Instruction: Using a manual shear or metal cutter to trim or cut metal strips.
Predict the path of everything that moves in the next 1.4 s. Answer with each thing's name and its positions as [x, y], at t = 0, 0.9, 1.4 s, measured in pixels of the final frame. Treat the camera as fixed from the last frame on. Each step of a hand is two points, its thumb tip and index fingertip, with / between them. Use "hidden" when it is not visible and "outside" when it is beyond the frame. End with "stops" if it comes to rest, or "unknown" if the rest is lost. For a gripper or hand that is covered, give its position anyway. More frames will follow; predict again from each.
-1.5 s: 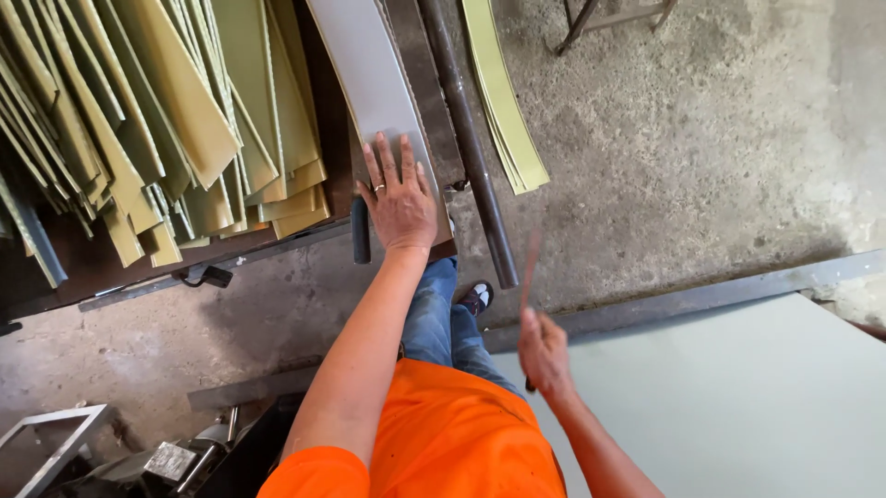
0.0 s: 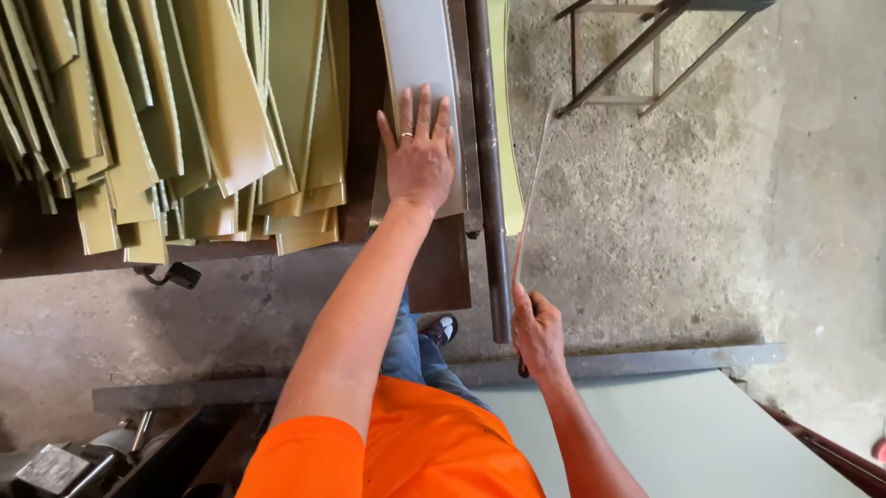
long flat metal bar tool: [527, 228] [527, 244] [516, 213]
left hand: [446, 128]/[442, 93] [450, 151]/[445, 116] [441, 103]/[435, 75]
right hand: [517, 285]/[519, 314] [528, 247]/[520, 280] [514, 261]/[517, 291]

